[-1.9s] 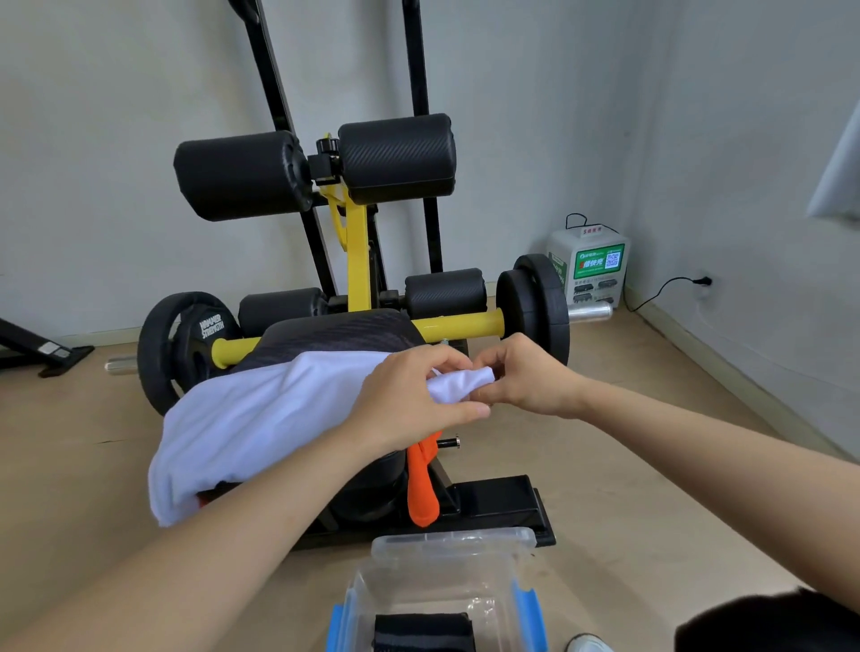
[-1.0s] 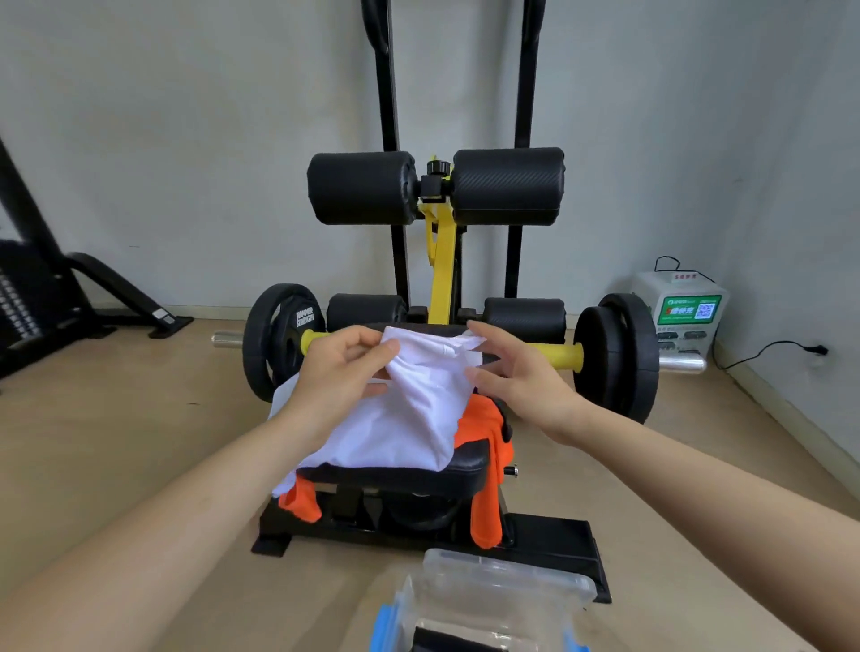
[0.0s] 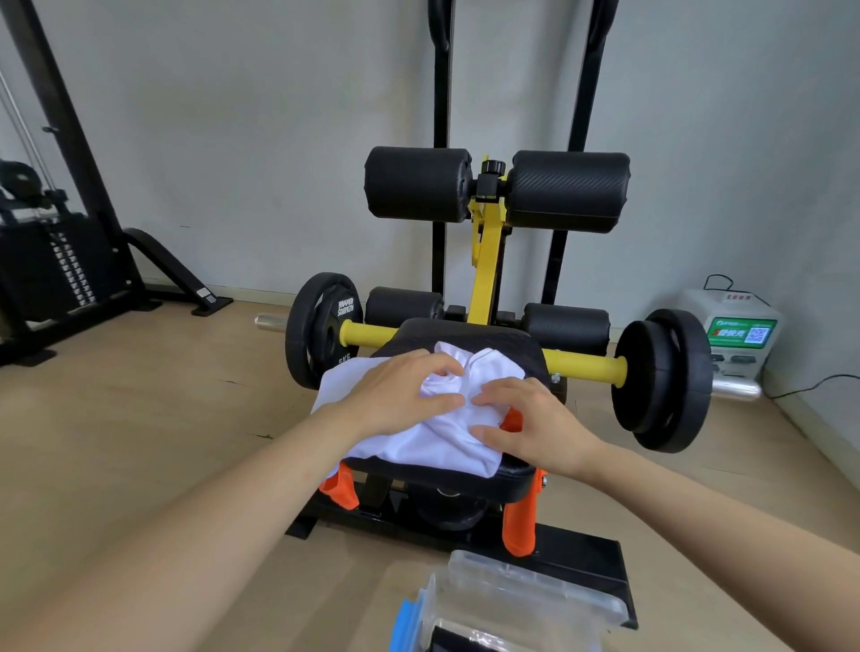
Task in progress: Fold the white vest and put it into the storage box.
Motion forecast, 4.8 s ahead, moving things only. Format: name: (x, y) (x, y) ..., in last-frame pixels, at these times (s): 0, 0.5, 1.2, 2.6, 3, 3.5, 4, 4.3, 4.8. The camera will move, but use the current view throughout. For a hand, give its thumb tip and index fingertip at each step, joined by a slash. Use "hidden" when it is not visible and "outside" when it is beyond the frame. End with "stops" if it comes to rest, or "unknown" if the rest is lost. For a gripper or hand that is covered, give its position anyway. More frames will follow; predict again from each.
white vest: (437, 419) (419, 402) (389, 413) (431, 410) (463, 392) (491, 387) (444, 421) (440, 410) (419, 417)
left hand: (460, 397)/(463, 369) (411, 339)/(415, 337) (351, 409)/(360, 390) (391, 416)/(401, 390) (444, 432)/(450, 385) (465, 448)/(479, 401) (439, 369)/(455, 357) (442, 364)/(434, 349) (408, 440)/(383, 410)
right hand: (475, 430)/(475, 397) (467, 413)/(464, 382) (441, 404)/(429, 379) (475, 400)/(478, 377) (512, 381)/(501, 344) (536, 379)/(524, 328) (477, 404)/(453, 364) (472, 398)/(466, 364) (440, 440)/(438, 435)

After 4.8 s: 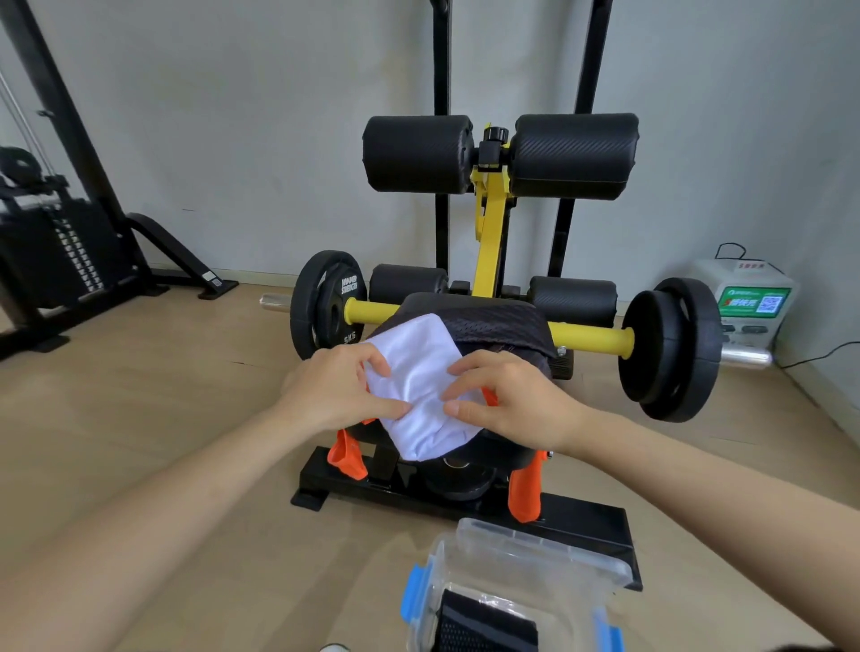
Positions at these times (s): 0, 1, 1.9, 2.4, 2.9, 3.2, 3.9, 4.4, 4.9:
white vest: (422, 387) (469, 403) (448, 389) (445, 388) (451, 389) (468, 370) (577, 535) (541, 628) (497, 638)
left hand: (411, 409)/(387, 381) (455, 405)/(455, 357) (424, 366)/(412, 359) (416, 360)/(416, 357) (426, 357)/(429, 347) (440, 337)/(439, 323) (512, 487)/(532, 470) (493, 609)/(503, 582) (463, 626)/(467, 591)
right hand: (443, 409)/(441, 404) (500, 380)/(511, 374) (530, 373)/(531, 370) (519, 373)/(513, 367) (504, 366)/(505, 331) (519, 382)/(518, 362) (633, 490)/(626, 464) (583, 600)/(579, 580) outside/(529, 623)

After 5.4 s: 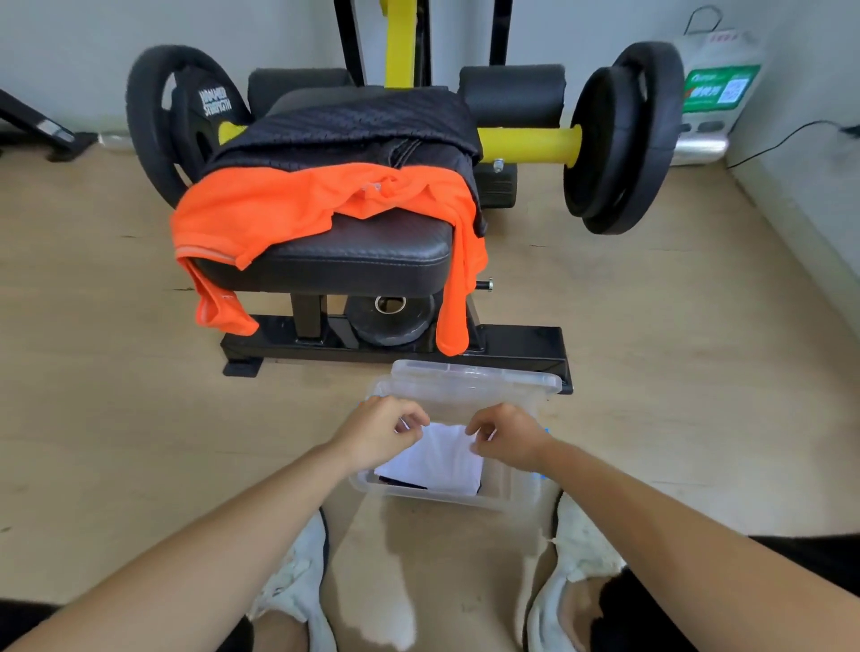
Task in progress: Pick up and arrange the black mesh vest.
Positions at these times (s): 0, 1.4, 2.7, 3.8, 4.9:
black mesh vest: (356, 132) (345, 140) (457, 136) (581, 202) (532, 259)
left hand: (416, 431)/(426, 428) (342, 195)/(346, 190) (414, 46)/(427, 63) (514, 69)/(515, 84) (508, 54)/(505, 44)
right hand: (477, 446)/(469, 438) (431, 151)/(437, 118) (555, 55)/(546, 60) outside outside/(589, 18)

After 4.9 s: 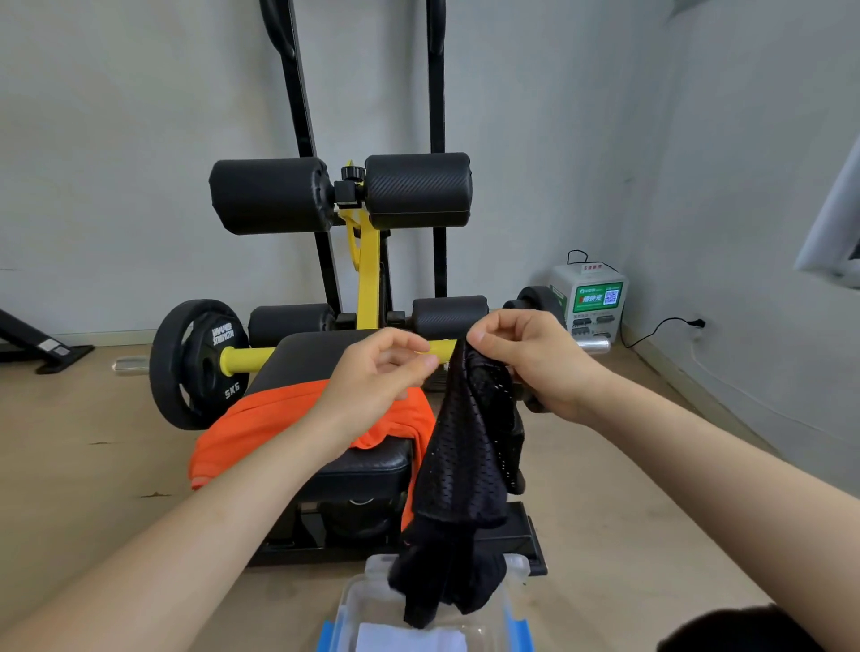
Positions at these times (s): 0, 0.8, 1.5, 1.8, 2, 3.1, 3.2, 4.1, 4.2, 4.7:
black mesh vest: (464, 470) (426, 488) (451, 480) (469, 484) (470, 483) (438, 486) (434, 485) (397, 531) (398, 529) (349, 517)
left hand: (432, 356)/(431, 347) (414, 337)/(425, 338) (405, 385)/(413, 374) (491, 414)/(460, 385) (460, 400)/(452, 402) (369, 430)/(383, 388) (346, 448)/(375, 401) (291, 530)/(264, 512) (281, 516)/(264, 500) (182, 466)/(191, 450)
right hand: (474, 334)/(471, 341) (451, 382)/(448, 352) (480, 325)/(480, 333) (480, 334)/(492, 339) (500, 325)/(510, 329) (492, 332)/(501, 345) (489, 330)/(498, 342) (459, 376)/(474, 389) (461, 384)/(477, 396) (459, 379)/(469, 393)

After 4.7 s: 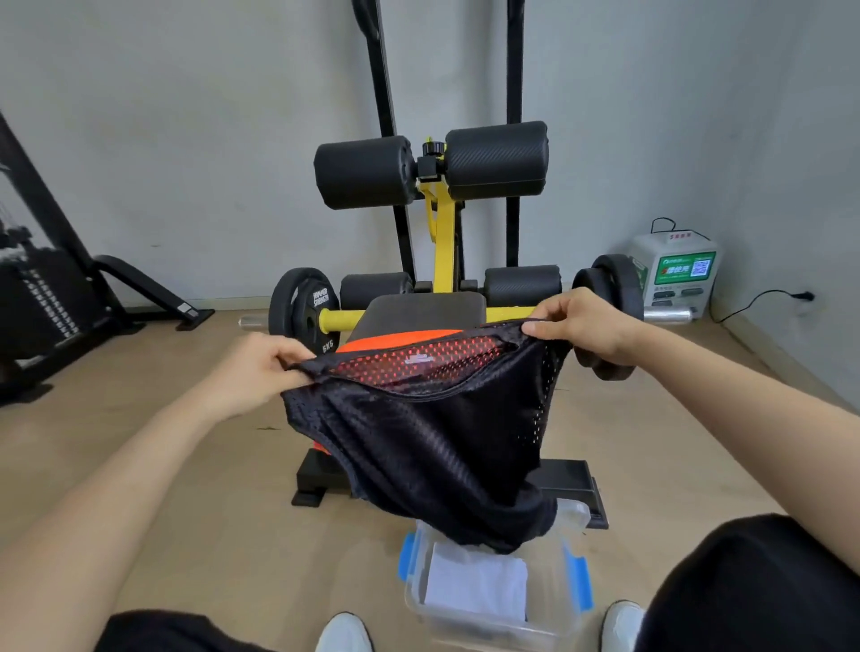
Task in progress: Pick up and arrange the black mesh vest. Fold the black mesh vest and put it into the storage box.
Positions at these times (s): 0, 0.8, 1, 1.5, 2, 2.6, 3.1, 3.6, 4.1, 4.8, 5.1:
black mesh vest: (437, 430) (425, 398) (414, 385) (407, 371) (410, 366) (415, 387) (413, 380) (423, 373) (414, 380) stops
left hand: (315, 382)/(321, 371) (287, 305)/(287, 308) (295, 289)/(295, 292) (320, 257)/(317, 261) (334, 261)/(329, 265) (331, 320)/(334, 319) (383, 339)/(397, 333) (450, 403)/(443, 381) (433, 372)/(431, 373) (387, 337)/(383, 345) (383, 345)/(384, 341)
right hand: (530, 327)/(539, 340) (499, 282)/(501, 291) (479, 261)/(485, 268) (465, 235)/(467, 240) (458, 238)/(459, 244) (483, 297)/(478, 296) (489, 331)/(487, 331) (476, 416)/(496, 404) (472, 407)/(491, 395) (473, 356)/(472, 342) (463, 409)/(458, 382)

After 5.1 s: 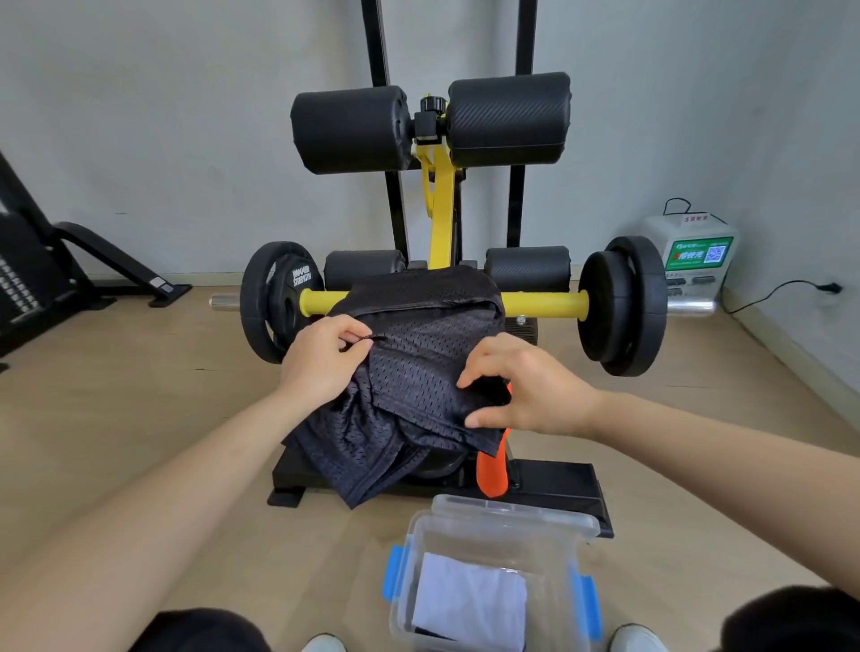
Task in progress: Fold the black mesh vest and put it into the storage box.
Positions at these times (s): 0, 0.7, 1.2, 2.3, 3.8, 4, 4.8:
black mesh vest: (400, 376) (402, 371) (403, 368) (401, 376) (419, 354) (425, 347) (428, 327)
left hand: (369, 338)/(370, 333) (431, 418)/(439, 399) (421, 385)/(434, 384) (442, 352)/(436, 349) (406, 336)/(413, 337) (409, 328)/(408, 336) (423, 302)/(415, 296)
right hand: (466, 423)/(460, 388) (490, 460)/(464, 394) (461, 427)/(455, 384) (459, 384)/(459, 341) (532, 308)/(520, 324) (525, 304)/(514, 316) (513, 297)/(513, 308)

